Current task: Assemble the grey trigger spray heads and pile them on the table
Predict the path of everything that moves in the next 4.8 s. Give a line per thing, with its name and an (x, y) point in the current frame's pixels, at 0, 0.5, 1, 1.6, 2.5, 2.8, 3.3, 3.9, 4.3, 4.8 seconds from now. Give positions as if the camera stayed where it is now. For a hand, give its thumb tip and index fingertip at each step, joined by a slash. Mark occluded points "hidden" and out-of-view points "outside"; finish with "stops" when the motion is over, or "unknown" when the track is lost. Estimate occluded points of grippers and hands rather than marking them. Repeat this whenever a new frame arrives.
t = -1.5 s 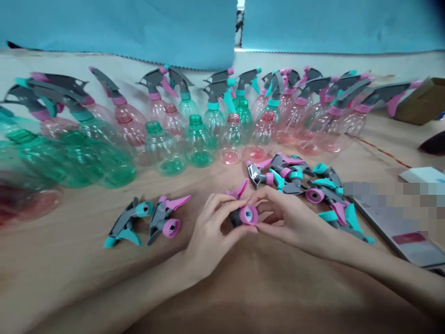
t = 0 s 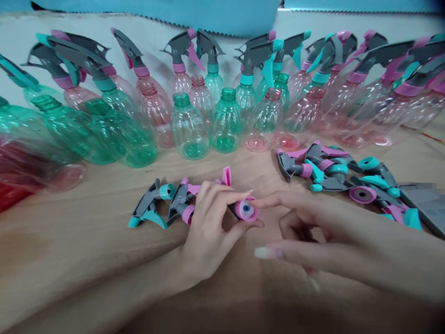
white ring gasket: (247, 209) (250, 207) (253, 212) (263, 209) (275, 175) (275, 174) (258, 203) (252, 203) (258, 202) (269, 190)
left hand: (251, 213)/(250, 199) (255, 213)/(253, 198) (254, 217)/(252, 212) (253, 213)/(251, 201) (256, 214)/(252, 197) (255, 213)/(253, 196) (252, 213)/(253, 199) (253, 215)/(256, 201) (263, 222)/(255, 206) (259, 218)/(254, 201)
right hand: (267, 253)/(265, 243) (246, 250)/(250, 218) (239, 237)/(252, 213) (249, 218)/(263, 215) (273, 163)/(288, 189) (275, 162)/(288, 185) (273, 208)/(266, 214) (266, 213)/(258, 208) (265, 214)/(262, 210) (271, 197)/(262, 195)

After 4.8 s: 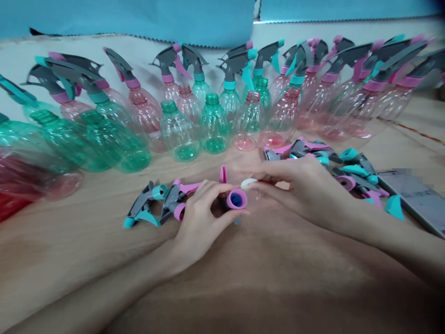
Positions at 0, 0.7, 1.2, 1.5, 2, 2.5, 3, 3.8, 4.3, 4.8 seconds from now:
grey spray head with pink trigger: (232, 199) (230, 199) (231, 199) (233, 203) (234, 207) (234, 208) (233, 208) (234, 215) (177, 254) (165, 273)
white ring gasket: (249, 183) (236, 198) (236, 198) (239, 202) (241, 208) (240, 208) (240, 208) (242, 215) hidden hidden
left hand: (245, 211)/(239, 195) (244, 211)/(236, 193) (243, 211)/(238, 194) (246, 212)/(241, 198) (252, 218)/(245, 204) (249, 218)/(245, 203) (239, 212)/(239, 203) (245, 222)/(247, 207) (165, 280)/(189, 261) (154, 320)/(158, 293)
right hand: (251, 189)/(243, 188) (248, 198)/(231, 180) (250, 203)/(236, 175) (248, 210)/(233, 169) (246, 215)/(234, 171) (246, 212)/(237, 187) (253, 209)/(250, 202) (257, 214)/(256, 221) (256, 260)/(255, 258) (268, 285)/(255, 247)

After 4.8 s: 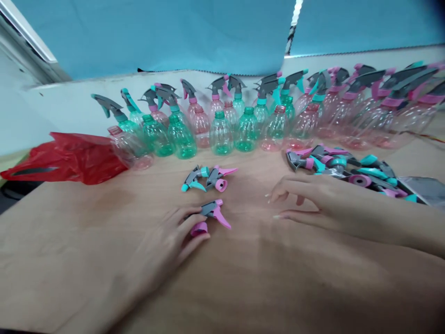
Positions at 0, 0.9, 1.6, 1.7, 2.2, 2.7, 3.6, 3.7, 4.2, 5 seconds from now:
grey spray head with pink trigger: (210, 214) (182, 198) stops
grey spray head with teal trigger: hidden (396, 212) (319, 195) (316, 196) (291, 218) (278, 211) stops
grey spray head with pink trigger: (297, 161) (297, 161) (297, 161) (297, 161) (297, 161) (297, 161) (276, 159) (278, 161) (304, 187) (304, 187)
grey spray head with teal trigger: hidden hidden hidden hidden (407, 198) (407, 198) (407, 198) (407, 198) (407, 198) (388, 190)
grey spray head with pink trigger: hidden hidden (385, 179) (385, 179) (385, 179) (385, 179) (385, 179) (385, 179) (385, 179) (357, 181)
grey spray head with pink trigger: hidden hidden (333, 149) (333, 149) (333, 149) hidden hidden hidden (317, 155) (295, 161)
left hand: (204, 235)/(205, 225) (290, 220)/(292, 212) (303, 210)/(306, 205) (304, 209)/(305, 202) (292, 202)/(284, 195) (285, 207)/(277, 192) stops
right hand: (282, 217)/(274, 204) (357, 188)/(355, 181) (324, 212)/(315, 188) (326, 211)/(319, 188) (291, 205)/(298, 201) (324, 156)/(315, 157) (272, 176)/(265, 161) (274, 174)/(272, 167) (334, 151)/(327, 150) (353, 220)/(369, 172)

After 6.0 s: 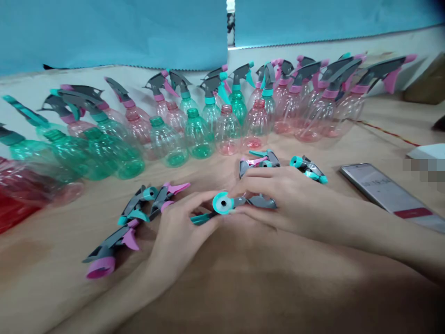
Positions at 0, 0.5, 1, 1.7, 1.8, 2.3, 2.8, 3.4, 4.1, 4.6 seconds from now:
grey spray head with teal trigger: (216, 208) (226, 214) (228, 220) (232, 228) (231, 226) (227, 222) (227, 224) (230, 230) stops
white ring gasket: (223, 203) (228, 212) (231, 218) (230, 219) (230, 219) (230, 220) (233, 221) (236, 228) (234, 224) hidden
left hand: (222, 214)/(226, 201) (221, 216)/(225, 202) (222, 220)/(229, 211) (223, 225)/(231, 221) (223, 224)/(230, 219) (227, 225)/(230, 219) (227, 229)/(230, 221) (233, 231)/(228, 236) (231, 232)/(232, 228) (232, 237)/(233, 228)
right hand: (240, 210)/(234, 207) (232, 221)/(241, 229) (234, 222)/(231, 219) (241, 226)/(244, 235) (243, 226)/(247, 235) (241, 217)/(246, 227) (242, 223)/(251, 233) (250, 226)/(243, 226) (246, 223)/(241, 223) (240, 225)/(235, 222)

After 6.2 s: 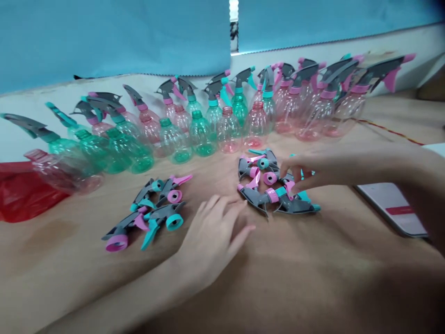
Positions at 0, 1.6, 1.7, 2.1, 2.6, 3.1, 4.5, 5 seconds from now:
grey spray head with pink trigger: (259, 198) (226, 197) (226, 197) (223, 195) (227, 197) (232, 203) (229, 199) (229, 200)
left hand: (248, 225)/(244, 205) (230, 208)/(233, 192) (228, 208)/(230, 191) (230, 207)/(229, 192) (233, 210)/(233, 199) (237, 215)/(236, 204) (234, 211)/(234, 199) (237, 212)/(234, 199)

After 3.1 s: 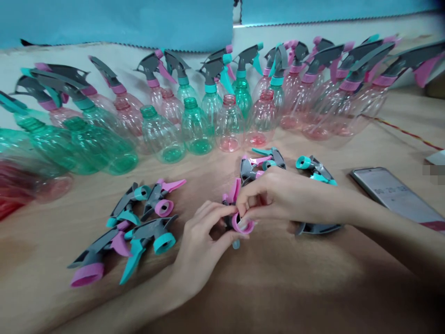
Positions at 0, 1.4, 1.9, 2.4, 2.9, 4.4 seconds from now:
right hand: (246, 221)/(252, 226) (256, 221)/(257, 223) (249, 218)/(251, 220) (252, 223)/(247, 217) (252, 224)/(248, 214) (255, 224)/(264, 223)

